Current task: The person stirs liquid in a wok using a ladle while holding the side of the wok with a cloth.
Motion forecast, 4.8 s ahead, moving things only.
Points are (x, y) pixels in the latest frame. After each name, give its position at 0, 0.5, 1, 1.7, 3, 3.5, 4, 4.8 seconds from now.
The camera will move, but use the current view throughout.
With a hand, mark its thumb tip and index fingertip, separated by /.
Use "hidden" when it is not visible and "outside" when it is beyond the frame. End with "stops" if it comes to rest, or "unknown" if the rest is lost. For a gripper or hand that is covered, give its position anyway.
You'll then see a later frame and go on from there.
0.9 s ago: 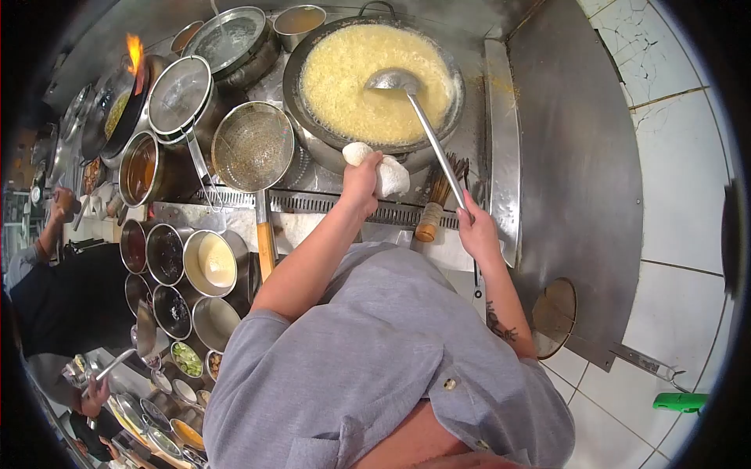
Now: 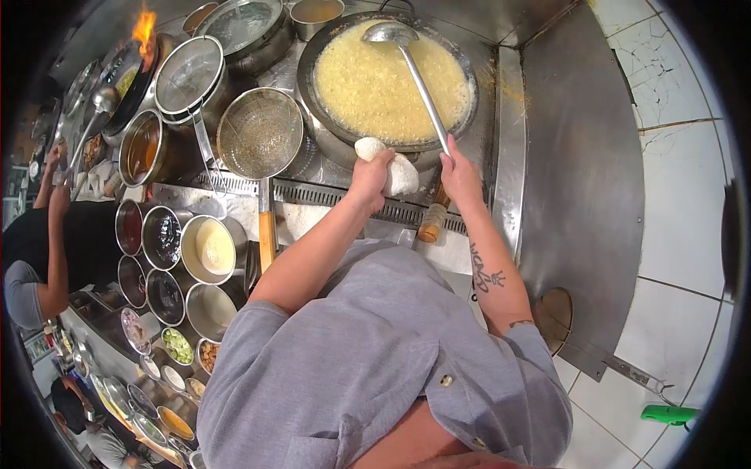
long steel ladle: (418, 80) (417, 112) (421, 145) (442, 173) (412, 75) (405, 107) (417, 147) (436, 167)
white cloth: (393, 169) (388, 179) (393, 169) (394, 167) (393, 168) (380, 176) (354, 195) (399, 172)
left hand: (391, 150)/(392, 152) (380, 158)/(390, 161) (384, 143)/(392, 151) (391, 150)/(391, 151) (391, 150)/(392, 151) (377, 155)/(387, 158) (348, 183)/(362, 183) (395, 150)/(396, 152)
right hand: (445, 156)/(450, 138) (447, 189)/(451, 168) (452, 236)/(454, 214) (477, 265)/(480, 241) (441, 148)/(446, 130) (443, 184)/(446, 162) (453, 234)/(456, 211) (464, 257)/(468, 234)

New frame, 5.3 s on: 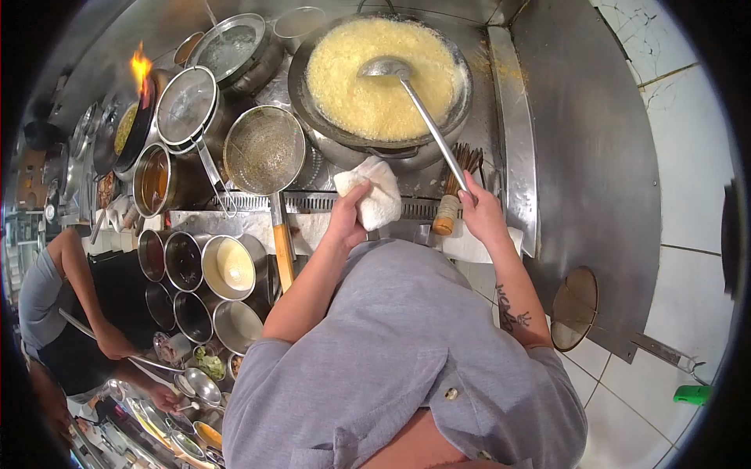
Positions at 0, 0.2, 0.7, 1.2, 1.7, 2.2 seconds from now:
long steel ladle: (425, 115) (423, 103) (410, 82) (407, 99) (413, 130) (428, 162)
white cloth: (374, 192) (351, 199) (329, 215) (330, 215) (364, 195) (393, 164)
left hand: (367, 183)/(376, 176) (345, 195)/(349, 185) (327, 211)/(326, 205) (328, 208)/(328, 202) (353, 178)/(364, 177) (388, 146)/(386, 147)
right hand: (463, 193)/(466, 171) (460, 177)/(463, 156) (452, 151)/(452, 130) (447, 167)/(450, 147) (460, 209)/(458, 184) (480, 251)/(477, 229)

